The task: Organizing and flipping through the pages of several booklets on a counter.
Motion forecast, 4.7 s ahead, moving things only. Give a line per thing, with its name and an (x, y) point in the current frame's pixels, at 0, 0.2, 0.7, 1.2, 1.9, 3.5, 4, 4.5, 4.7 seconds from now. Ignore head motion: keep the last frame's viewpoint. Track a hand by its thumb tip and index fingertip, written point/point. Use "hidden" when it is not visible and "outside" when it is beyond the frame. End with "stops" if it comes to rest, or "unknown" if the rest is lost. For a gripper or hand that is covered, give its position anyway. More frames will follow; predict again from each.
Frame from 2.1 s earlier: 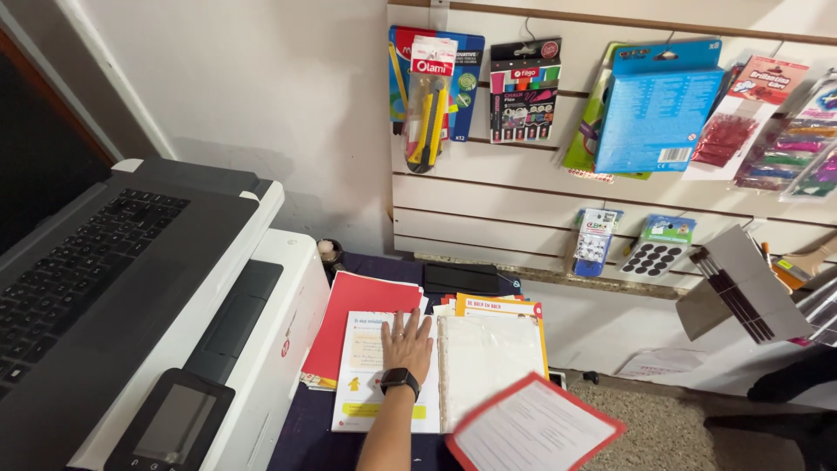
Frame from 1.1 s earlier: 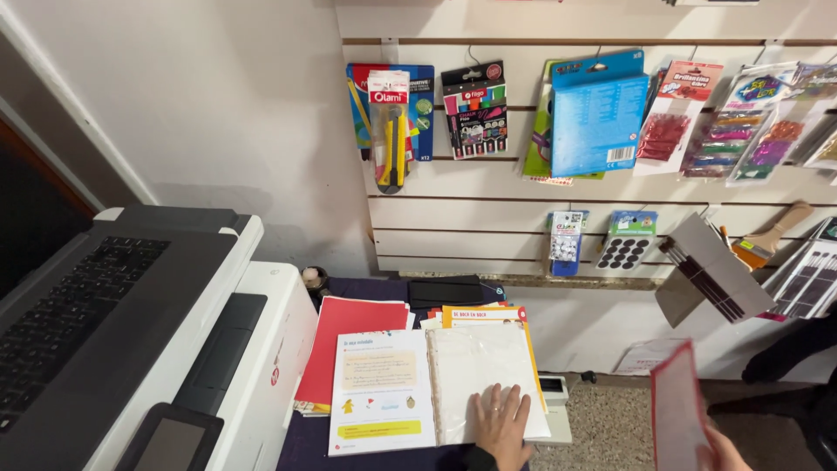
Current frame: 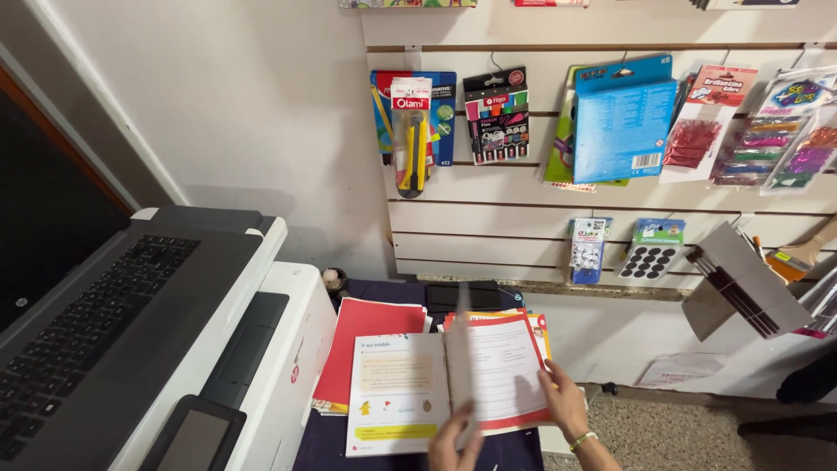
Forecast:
red-bordered page: (505, 370) (487, 321) stops
cream worksheet page with white boxes, duck picture on reverse: (396, 394) (396, 394) (403, 391) (464, 382) (484, 393) hidden hidden (654, 408) (581, 378)
left hand: (471, 428)/(466, 405) (444, 421)/(428, 395) (364, 422)/(356, 410) (484, 411)/(487, 427) (440, 351)/(437, 332) (438, 352)/(433, 331) (532, 433)/(530, 395) (486, 406)/(493, 410) (436, 415)/(444, 412)
right hand: (541, 371)/(545, 359) (575, 373)/(570, 366) (530, 413)/(528, 409) (492, 362)/(490, 368) (514, 377)/(514, 388) unknown

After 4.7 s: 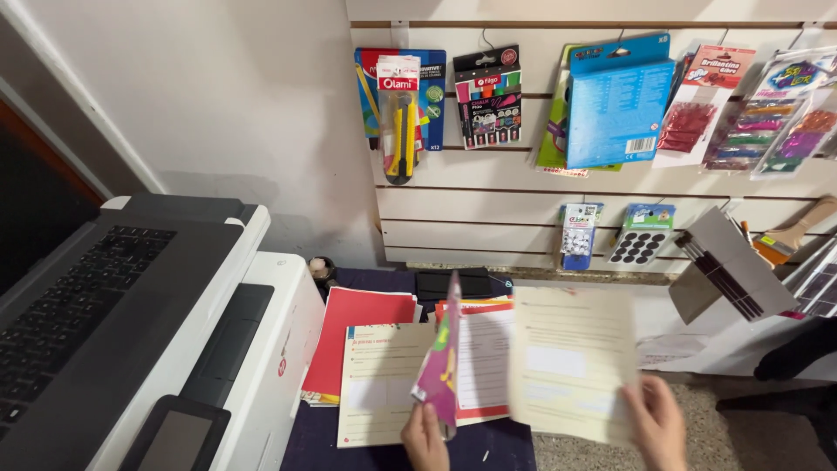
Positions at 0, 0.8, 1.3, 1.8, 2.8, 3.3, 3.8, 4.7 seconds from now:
white page with yellow strip and cream reverse: (382, 385) (382, 385) (405, 376) (482, 381) (473, 401) (516, 411) (578, 425) (508, 379)
left hand: (428, 406)/(436, 402) (393, 417)/(354, 390) (398, 407)/(393, 395) (441, 350)/(440, 332) (426, 346)/(422, 325) (425, 344)/(421, 324) (423, 346)/(419, 327) (373, 396)/(352, 374)
right hand: (625, 391)/(625, 382) (579, 384)/(577, 383) (517, 376)/(511, 373) (510, 360)/(511, 369) (499, 414)/(510, 425) unknown

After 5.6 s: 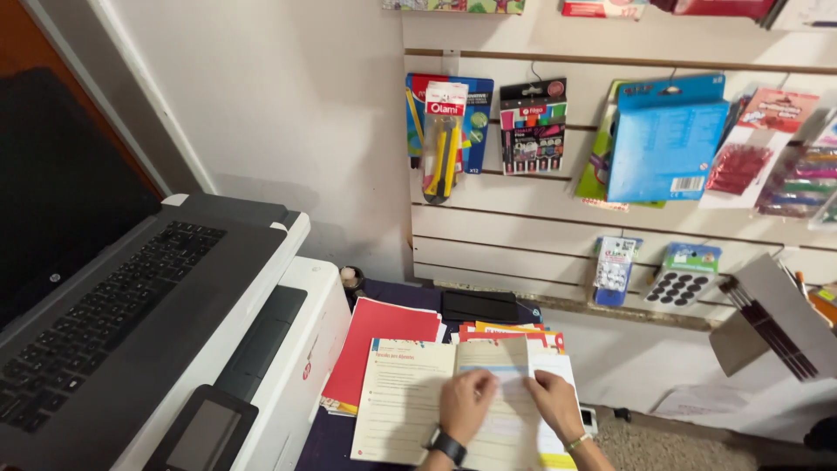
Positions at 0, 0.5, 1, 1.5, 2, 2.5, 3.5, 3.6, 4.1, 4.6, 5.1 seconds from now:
cream page with blue bars and white reverse: (493, 392) (494, 394) (485, 402) (482, 410) (510, 405) (576, 393) (536, 400) (543, 396) (534, 385) stops
white page with blue labels, yellow strip and cream reverse: (402, 399) (402, 399) (402, 399) (402, 399) (402, 399) (402, 399) (402, 399) (402, 399) (402, 399) (425, 395) (422, 395)
left hand: (496, 380)/(494, 377) (454, 353)/(455, 336) (451, 359)/(447, 338) (451, 360)/(447, 337) (451, 358)/(446, 337) (453, 359)/(447, 337) (448, 359)/(445, 335) (441, 358)/(442, 336) (391, 399)/(375, 380) (375, 397)/(368, 375) (382, 394)/(376, 388)
right hand: (525, 378)/(531, 395) (528, 382)/(528, 397) (525, 414)/(531, 438) (490, 448)/(502, 463) unknown

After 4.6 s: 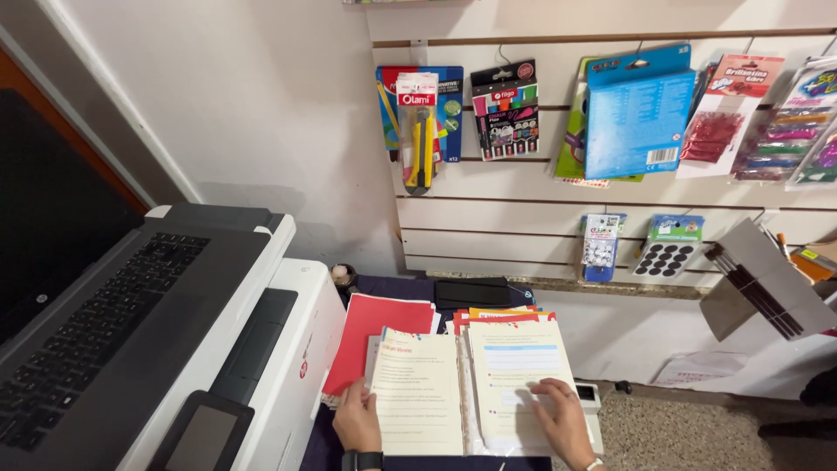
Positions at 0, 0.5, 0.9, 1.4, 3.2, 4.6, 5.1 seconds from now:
white page with blue labels, yellow strip and cream reverse: (417, 391) (414, 392) (429, 377) (492, 392) (530, 427) (519, 383) (529, 366)
cream text page with white reverse: hidden hidden (390, 394) (390, 394) (390, 394) (414, 390) (463, 375)
left hand: (373, 396)/(364, 375) (379, 393)/(373, 387) (442, 392)/(440, 395) (450, 353)/(447, 336) (450, 358)/(445, 335) (382, 408)/(366, 387) (483, 405)/(481, 401)
right hand: (533, 402)/(530, 389) (494, 409)/(490, 401) (471, 384)/(465, 385) (532, 376)/(530, 386) outside/(572, 452) (553, 390)/(562, 367) (480, 376)/(476, 382)

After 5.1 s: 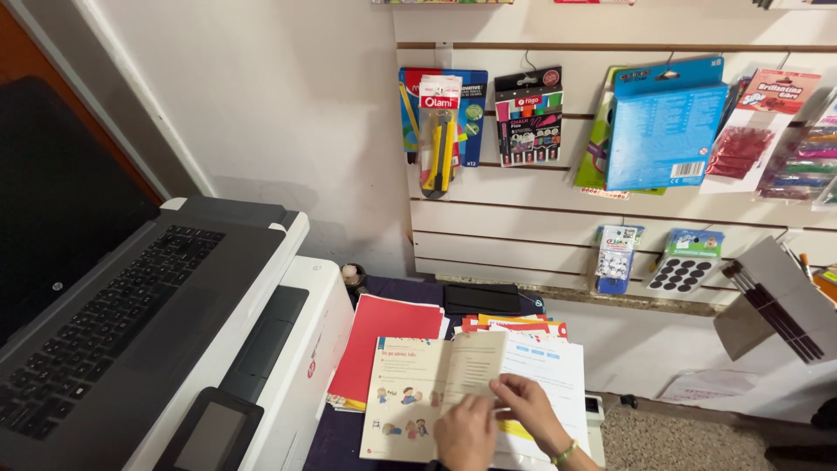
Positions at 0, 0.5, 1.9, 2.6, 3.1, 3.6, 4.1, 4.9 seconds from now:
cream text page with white reverse: (472, 382) (495, 403) (586, 411) (532, 389) (527, 398) (524, 375) stops
orange-bordered page with cartoons on reverse: (403, 398) (403, 398) (403, 398) (403, 398) (403, 398) (424, 402) (491, 395) (492, 410)
left hand: (491, 413)/(489, 409) (451, 355)/(445, 332) (451, 361)/(443, 338) (451, 357)/(442, 330) (391, 412)/(360, 394) (386, 420)/(376, 407) (521, 448)/(517, 439) (458, 363)/(458, 342)
right hand: (490, 384)/(485, 390) (526, 394)/(540, 417) (658, 442)/outside (568, 386)/(586, 369) (560, 389)/(578, 362) (559, 373)/(570, 350) (508, 370)/(506, 381) (530, 410)/(544, 439)

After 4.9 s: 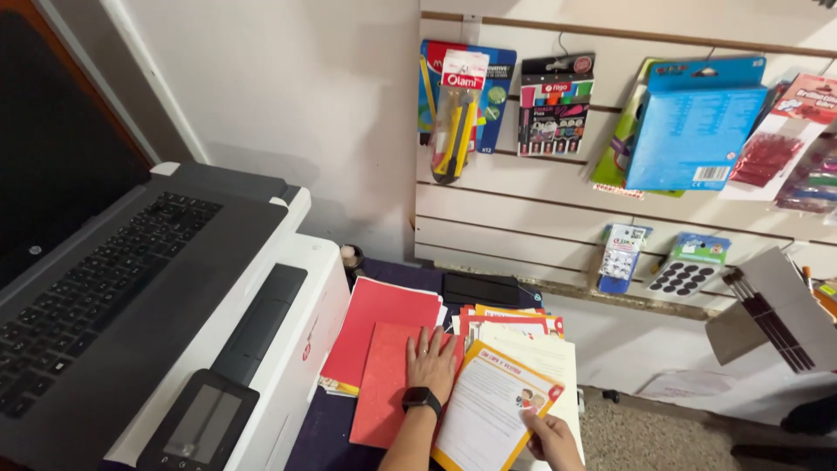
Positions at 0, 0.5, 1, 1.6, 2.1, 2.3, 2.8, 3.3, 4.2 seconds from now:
orange-bordered page with cartoons on reverse: (494, 409) (508, 428) (562, 447) (538, 401) (550, 397) (570, 365) (552, 360) (732, 385) (525, 381)
left hand: (456, 357)/(456, 335) (456, 357)/(455, 335) (456, 359)/(455, 336) (476, 369)/(464, 346) (508, 392)/(484, 346) (508, 362)/(505, 337) (495, 351)/(498, 333) (575, 462)/(590, 433) (455, 440)/(446, 424)
right hand: (525, 408)/(538, 437) (535, 444)/outside (623, 470)/(613, 460) (573, 392)/(579, 385) (582, 409)/(584, 398) (607, 387)/(612, 374) (572, 375)/(572, 361) (720, 424)/(734, 408) (551, 368)/(562, 351)

